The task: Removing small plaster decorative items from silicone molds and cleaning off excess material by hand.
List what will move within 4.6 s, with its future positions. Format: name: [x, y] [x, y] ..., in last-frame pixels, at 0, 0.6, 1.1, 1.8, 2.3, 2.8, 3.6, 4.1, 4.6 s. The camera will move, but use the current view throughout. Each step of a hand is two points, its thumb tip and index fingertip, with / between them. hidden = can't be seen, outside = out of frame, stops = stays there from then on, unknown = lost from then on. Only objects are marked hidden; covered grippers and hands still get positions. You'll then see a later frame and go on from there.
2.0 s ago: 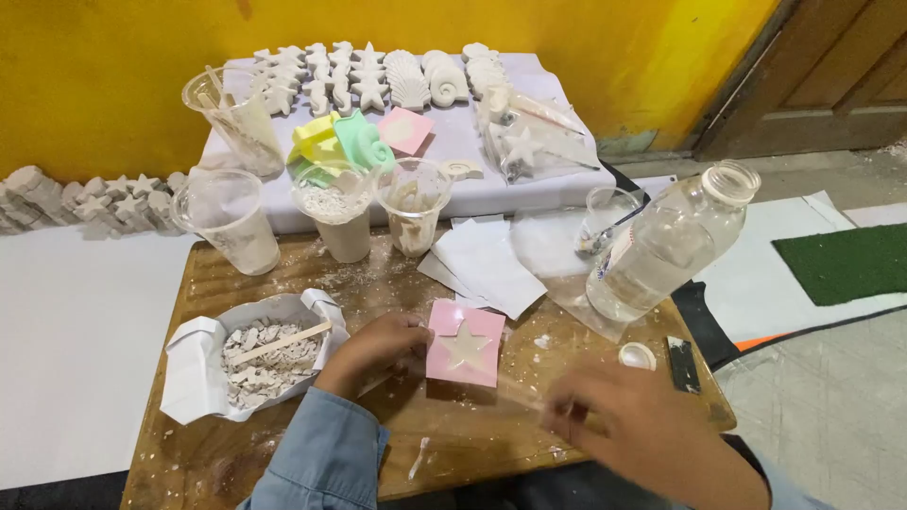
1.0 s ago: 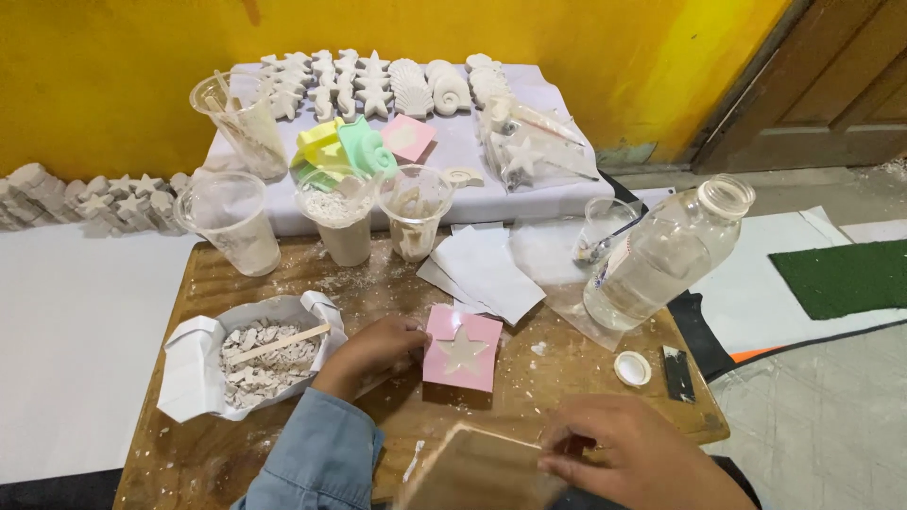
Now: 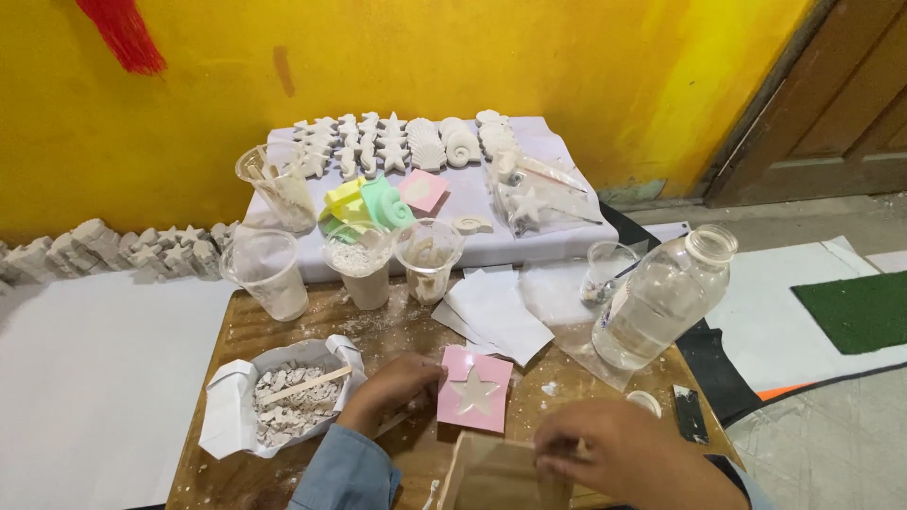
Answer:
small flat wooden board: [507, 476] [533, 344] [514, 365] [533, 336] [508, 367] [507, 379] [495, 403] [496, 396] [488, 400]
right hand: [544, 470]/[535, 455] [551, 400]/[561, 399] [545, 418]/[551, 416] [549, 389]/[554, 385] [545, 402]/[549, 405] [536, 424]/[540, 419] [534, 452]/[535, 441] [541, 439]/[531, 425] [532, 444]/[528, 435]

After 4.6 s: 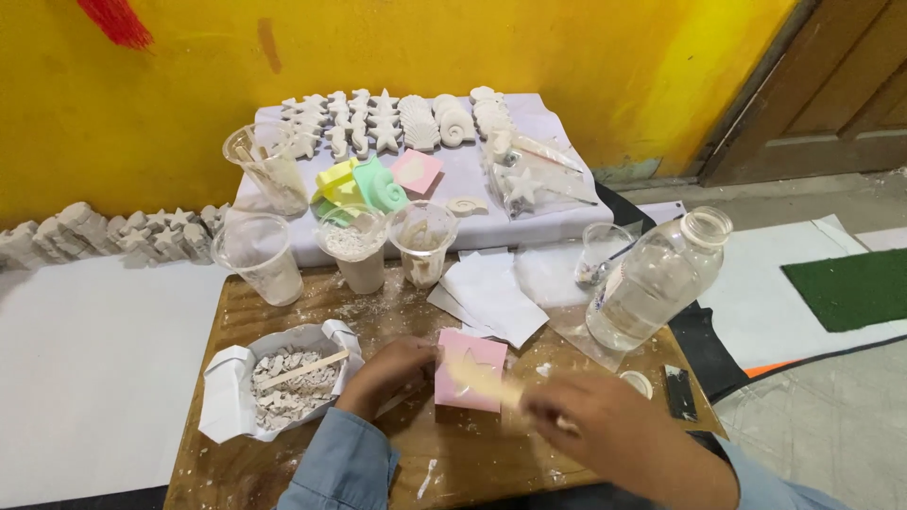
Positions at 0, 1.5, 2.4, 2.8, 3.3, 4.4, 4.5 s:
small flat wooden board: [486, 381] [517, 351] [495, 473] [513, 367] [515, 364] [498, 492] [507, 356]
right hand: [529, 423]/[525, 415] [541, 410]/[542, 405] [536, 440]/[531, 431] [542, 420]/[546, 411] [540, 427]/[539, 416] [532, 485]/[537, 481] [553, 384]/[560, 387]

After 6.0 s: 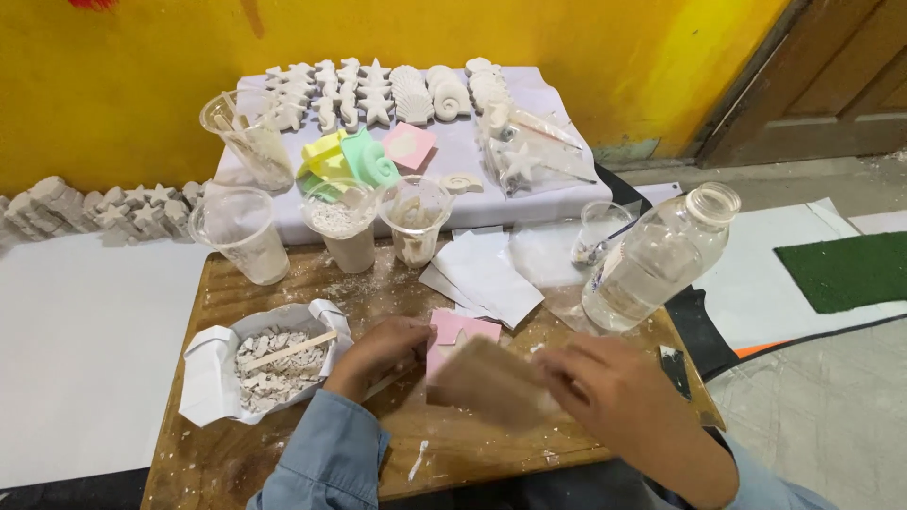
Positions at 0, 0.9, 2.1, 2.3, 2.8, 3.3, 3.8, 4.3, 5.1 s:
small flat wooden board: [492, 382] [477, 473] [489, 368] [484, 436] [501, 479] [520, 328] [535, 303] [530, 325] [501, 473]
right hand: [544, 376]/[542, 370] [531, 459]/[528, 464] [544, 393]/[546, 396] [531, 406]/[533, 394] [523, 471]/[527, 465] [530, 384]/[538, 385] [550, 364]/[546, 362] [543, 391]/[546, 391] [538, 458]/[536, 453]

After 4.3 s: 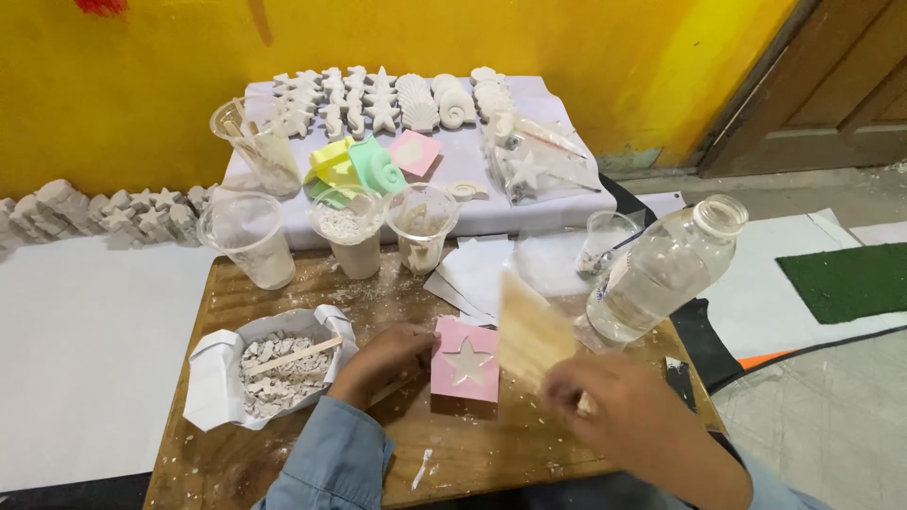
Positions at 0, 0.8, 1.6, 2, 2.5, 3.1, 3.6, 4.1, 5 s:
small flat wooden board: [537, 334] [508, 484] [505, 465] [472, 455] [517, 479] [543, 299] [550, 274] [553, 279] [495, 437]
right hand: [549, 401]/[553, 401] [544, 469]/[542, 464] [548, 429]/[539, 425] [539, 464]/[546, 473] [553, 458]/[550, 460] [574, 345]/[580, 343] [571, 323]/[571, 328] [563, 338]/[565, 337] [539, 383]/[539, 384]

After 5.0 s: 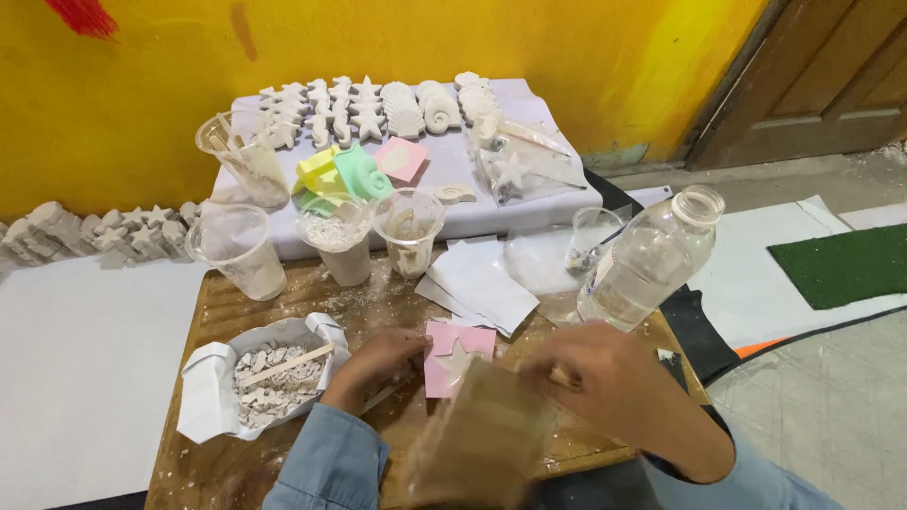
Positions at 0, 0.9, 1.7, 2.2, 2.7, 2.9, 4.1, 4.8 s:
small flat wooden board: [483, 435] [492, 360] [497, 464] [484, 468] [469, 443] [499, 373] [495, 329] [482, 386]
right hand: [526, 379]/[526, 381] [514, 406]/[527, 408] [525, 440]/[530, 437] [529, 447]/[533, 444] [530, 457]/[542, 459] [532, 402]/[537, 399] [545, 346]/[551, 345] [537, 358]/[541, 360]

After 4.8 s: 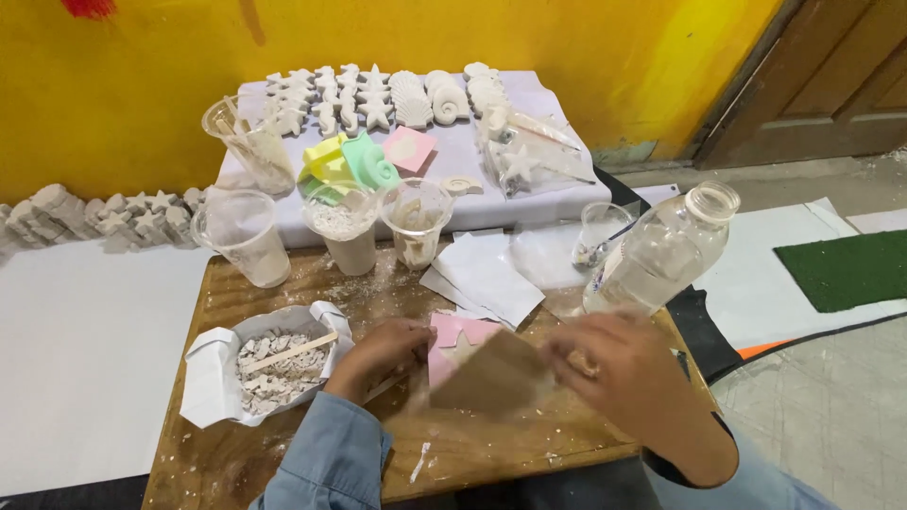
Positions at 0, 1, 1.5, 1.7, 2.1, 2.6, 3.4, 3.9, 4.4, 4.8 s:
small flat wooden board: [489, 378] [498, 358] [488, 425] [495, 447] [493, 401] [471, 428] [510, 464] [501, 453] [508, 457] [501, 357]
right hand: [545, 352]/[550, 354] [547, 358]/[546, 354] [547, 379]/[544, 376] [534, 392]/[532, 389] [527, 424]/[542, 424] [534, 446]/[541, 450] [535, 437]/[536, 437] [537, 414]/[534, 408] [529, 419]/[530, 414] [524, 406]/[535, 413]

